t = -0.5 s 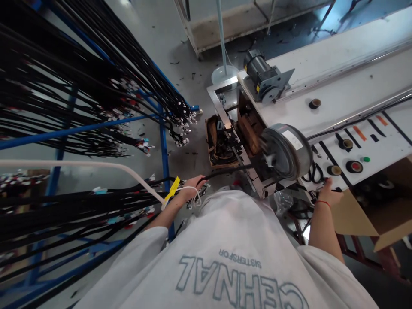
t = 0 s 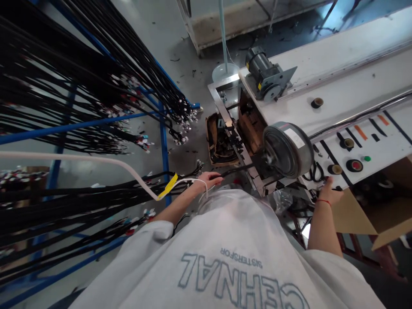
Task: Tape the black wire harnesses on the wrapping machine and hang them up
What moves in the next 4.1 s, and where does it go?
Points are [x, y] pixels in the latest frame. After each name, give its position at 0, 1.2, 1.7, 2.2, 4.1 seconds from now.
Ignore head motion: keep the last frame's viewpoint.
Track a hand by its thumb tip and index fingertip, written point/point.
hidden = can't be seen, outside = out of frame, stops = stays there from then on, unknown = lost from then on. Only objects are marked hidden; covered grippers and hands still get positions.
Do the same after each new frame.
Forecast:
black wire harness: [241, 168] [259, 164] [334, 136] [360, 127] [364, 123]
left hand: [224, 179]/[222, 182] [254, 172]/[249, 171] [260, 168]/[256, 174] [267, 155]/[262, 158] [271, 169]/[268, 170]
right hand: [328, 179]/[335, 187] [327, 179]/[335, 187] [333, 145]/[341, 144] unknown

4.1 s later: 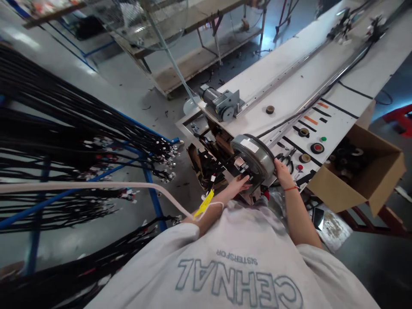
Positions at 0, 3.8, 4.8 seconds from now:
black wire harness: [299, 114] [115, 233] outside
left hand: [249, 176]/[248, 177] outside unknown

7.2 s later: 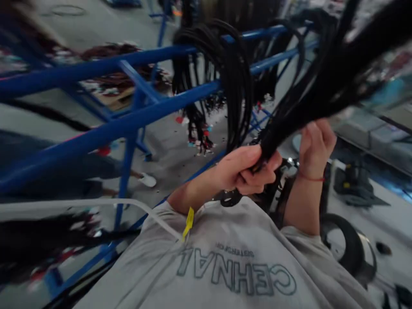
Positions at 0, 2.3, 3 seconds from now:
black wire harness: [277, 137] [319, 227] [318, 229]
left hand: [257, 138]/[253, 157] [318, 225]/[308, 226] [316, 226]/[305, 227]
right hand: [317, 115]/[298, 108] [324, 261]/[318, 260] [310, 238]/[306, 240]

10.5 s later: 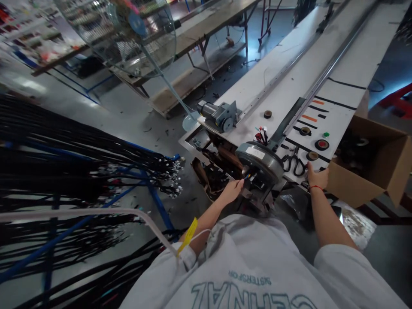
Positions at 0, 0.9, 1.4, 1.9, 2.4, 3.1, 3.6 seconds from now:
black wire harness: [246, 178] [241, 183] [237, 191] [242, 187] [240, 191] [247, 183] [235, 193]
left hand: [243, 180]/[241, 190] [238, 186]/[238, 194] [233, 197]/[234, 203] [239, 191]/[238, 198] [235, 197]/[237, 204] [243, 188]/[243, 197] [227, 201]/[228, 205]

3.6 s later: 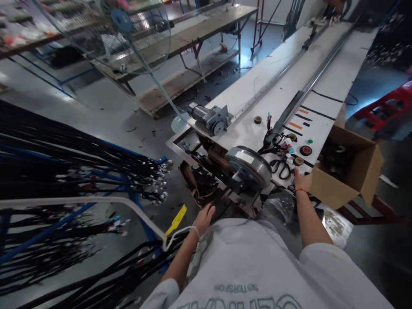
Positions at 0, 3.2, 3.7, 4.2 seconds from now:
black wire harness: [222, 197] [261, 151] [263, 148] [265, 145]
left hand: [214, 207]/[215, 210] [230, 194]/[229, 197] unknown

